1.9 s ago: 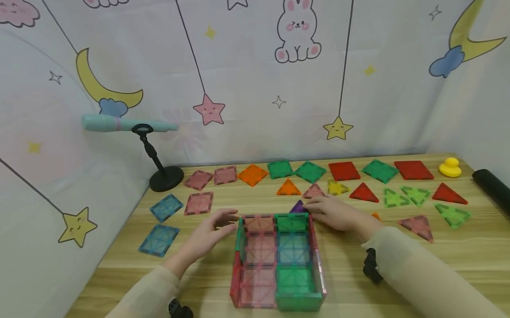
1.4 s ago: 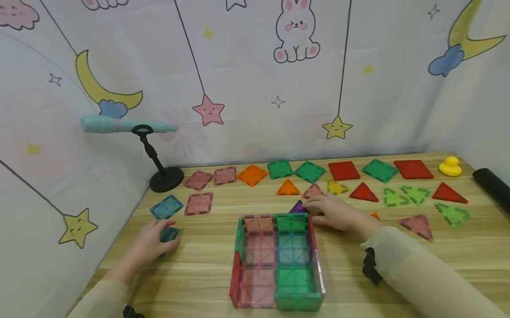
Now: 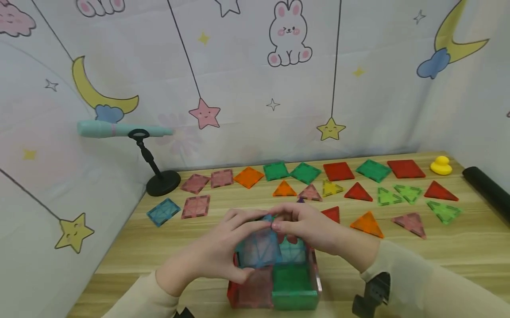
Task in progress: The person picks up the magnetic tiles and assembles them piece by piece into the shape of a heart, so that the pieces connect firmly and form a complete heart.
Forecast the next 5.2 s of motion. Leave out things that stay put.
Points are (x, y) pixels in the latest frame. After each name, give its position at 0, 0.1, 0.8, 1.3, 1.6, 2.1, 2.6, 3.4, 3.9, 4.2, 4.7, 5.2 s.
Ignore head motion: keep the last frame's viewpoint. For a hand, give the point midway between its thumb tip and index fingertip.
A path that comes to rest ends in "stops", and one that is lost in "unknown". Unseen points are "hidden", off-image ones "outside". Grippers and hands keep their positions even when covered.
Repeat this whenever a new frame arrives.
blue square tile: (259, 245) (260, 246) (251, 278) (253, 293) (253, 300) stops
pink square tile: (195, 207) (195, 207) (195, 207) (195, 207) (195, 207) (195, 207) (196, 205) (201, 219) (208, 216) (240, 224) (252, 232) (252, 232)
left hand: (257, 244) (258, 245) (233, 261) (238, 285) (236, 293) (224, 251) (202, 219) (199, 219) (208, 219) (233, 223) (239, 218) (170, 220)
right hand: (265, 219) (266, 223) (264, 262) (264, 291) (267, 293) (288, 255) (320, 229) (317, 232) (319, 226) (317, 226) (320, 228) (325, 227)

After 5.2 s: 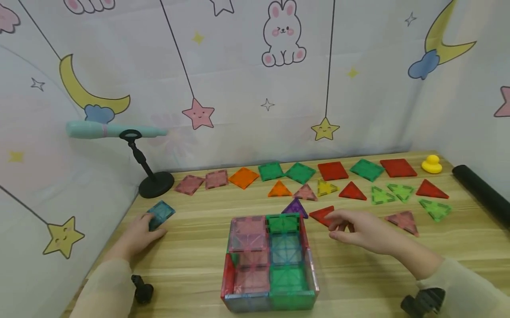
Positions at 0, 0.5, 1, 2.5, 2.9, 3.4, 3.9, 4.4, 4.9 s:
blue square tile: (159, 215) (198, 227) (211, 211) (284, 230) stops
orange square tile: (243, 178) (243, 178) (243, 178) (243, 178) (243, 178) (240, 184) (219, 205) (215, 206) (244, 266)
left hand: (163, 222) (192, 232) (205, 216) (209, 194) (226, 190) (233, 197) (216, 208) (210, 210) (240, 264)
right hand: (321, 226) (320, 221) (318, 213) (276, 227) (285, 217) (299, 216) stops

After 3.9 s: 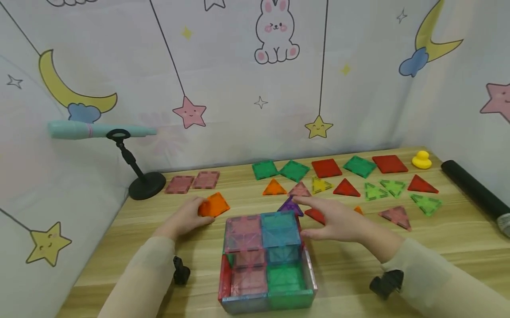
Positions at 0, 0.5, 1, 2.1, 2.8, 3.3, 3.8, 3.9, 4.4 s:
orange square tile: (214, 206) (210, 208) (243, 269) (245, 277) stops
pink square tile: (206, 180) (206, 180) (206, 180) (206, 180) (207, 202) (210, 215) (233, 209) (246, 218) (281, 251)
left hand: (210, 208) (204, 212) (237, 267) (203, 197) (208, 201) (207, 214) (230, 207) (242, 217) (273, 250)
right hand: (293, 213) (296, 209) (294, 211) (302, 216) (311, 215) (309, 215) (299, 213) (292, 216) (279, 242)

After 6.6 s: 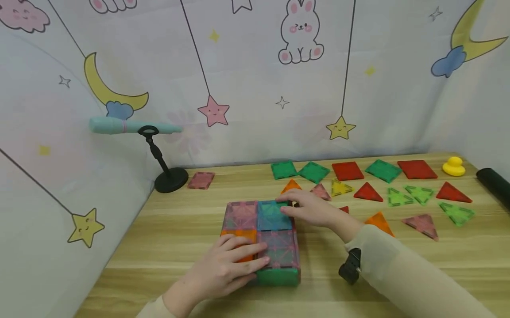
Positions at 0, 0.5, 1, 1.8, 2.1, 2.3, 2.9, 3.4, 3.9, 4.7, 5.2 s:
magnetic tile box: (260, 242) (260, 241) (252, 236) (225, 223) stops
blue square tile: hidden hidden hidden (208, 253) (190, 251) (202, 254) stops
pink square tile: (241, 216) (241, 215) (235, 211) (210, 200) stops
blue square tile: (274, 216) (274, 215) (267, 210) (240, 199) stops
orange square tile: (242, 242) (242, 241) (235, 237) (208, 220) (202, 228) stops
pink square tile: (278, 249) (278, 248) (269, 241) (237, 226) (238, 221) (236, 227) stops
purple triangle tile: (310, 207) (310, 207) (310, 207) (310, 207) (306, 209) (306, 218) (308, 219) (305, 233) (302, 235) (301, 249) (292, 260)
red triangle tile: (344, 210) (344, 210) (344, 210) (344, 210) (344, 210) (344, 210) (328, 218) (325, 230) (317, 226) (315, 234) (303, 245)
pink triangle tile: (320, 192) (320, 192) (320, 192) (320, 192) (320, 192) (320, 192) (320, 192) (320, 197) (327, 228) (321, 229) (301, 228)
left hand: (258, 266) (259, 266) (253, 259) (228, 238) (259, 245) (287, 253) (304, 235) (300, 245) (299, 245) (295, 232) (294, 246)
right hand: (273, 203) (279, 208) (279, 213) (254, 209) (293, 209) (305, 216) (317, 215) (319, 203) (321, 222) (310, 222) (362, 221)

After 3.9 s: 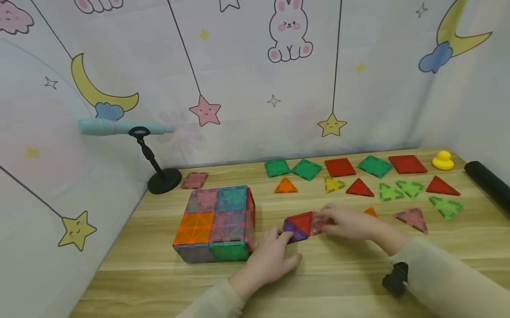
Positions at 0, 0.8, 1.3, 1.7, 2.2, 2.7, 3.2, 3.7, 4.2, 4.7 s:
purple triangle tile: (293, 232) (292, 246) (283, 257) stops
red triangle tile: (302, 222) (298, 229) (287, 240) (283, 237) stops
pink triangle tile: (318, 224) (312, 226) (291, 225) (285, 224) stops
orange triangle tile: (371, 212) (371, 212) (366, 219) (311, 207) (292, 201) (314, 210) (312, 217) (320, 226) (314, 220) (315, 224)
orange triangle tile: (285, 186) (285, 186) (285, 186) (285, 186) (285, 186) (285, 186) (296, 203) (303, 212) (302, 213) (306, 217)
yellow triangle tile: (333, 185) (333, 185) (333, 185) (333, 185) (333, 185) (330, 184) (308, 194) (310, 198) (300, 200) (302, 205)
left hand: (292, 243) (288, 230) (286, 243) stops
right hand: (313, 219) (302, 219) (353, 217) (305, 203) (287, 197) (317, 194) (306, 204) (304, 209) (300, 211) (305, 215)

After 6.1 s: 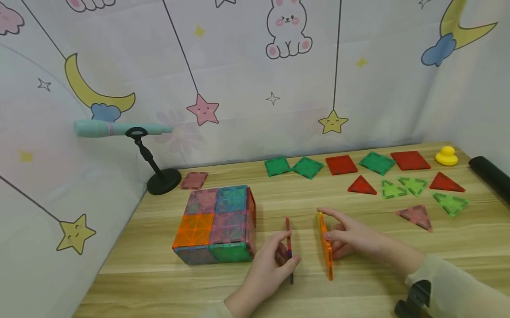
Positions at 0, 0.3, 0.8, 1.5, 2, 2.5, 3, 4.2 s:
green square tile: (307, 168) (307, 168) (307, 168) (307, 178) (303, 191) (302, 208) (303, 219) (304, 218)
red square tile: (341, 164) (341, 164) (341, 164) (341, 164) (341, 164) (341, 164) (341, 164) (324, 179)
right hand: (315, 220) (315, 220) (316, 182) (308, 189) (303, 197) (303, 203) (305, 208) (317, 189)

